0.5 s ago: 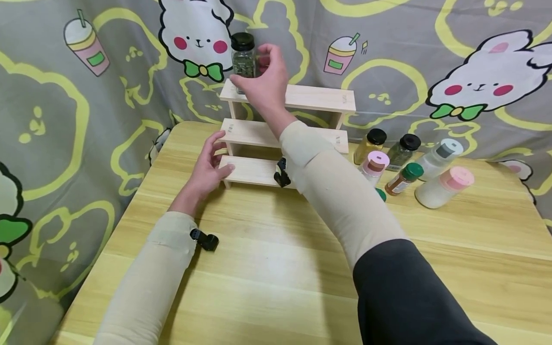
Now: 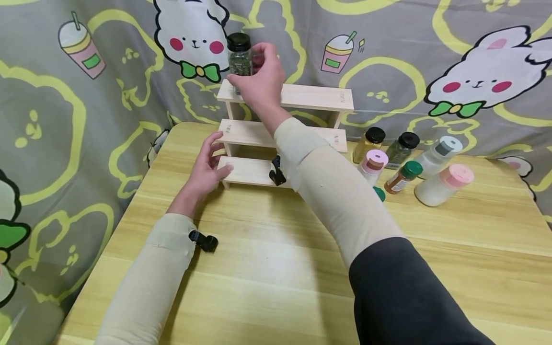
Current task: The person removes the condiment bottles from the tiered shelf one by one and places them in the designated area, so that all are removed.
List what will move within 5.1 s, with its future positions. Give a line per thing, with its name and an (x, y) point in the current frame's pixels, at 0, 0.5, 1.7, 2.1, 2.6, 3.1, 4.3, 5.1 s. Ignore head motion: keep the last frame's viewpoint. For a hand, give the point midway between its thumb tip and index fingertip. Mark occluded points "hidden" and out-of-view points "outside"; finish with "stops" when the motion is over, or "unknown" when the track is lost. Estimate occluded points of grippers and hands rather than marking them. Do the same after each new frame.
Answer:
glass jar of green herbs with black lid: (240, 62) (237, 55) (272, 40) (291, 39) (322, 41) (362, 52) (437, 92) (444, 135)
right hand: (239, 61) (237, 57) (271, 38) (289, 39) (319, 42) (360, 51) (435, 96) (447, 134)

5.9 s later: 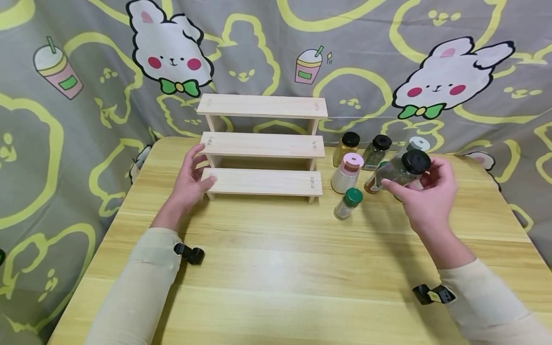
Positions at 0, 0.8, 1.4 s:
glass jar of green herbs with black lid: (402, 171) (390, 192) (385, 203)
right hand: (404, 171) (393, 195) (386, 205)

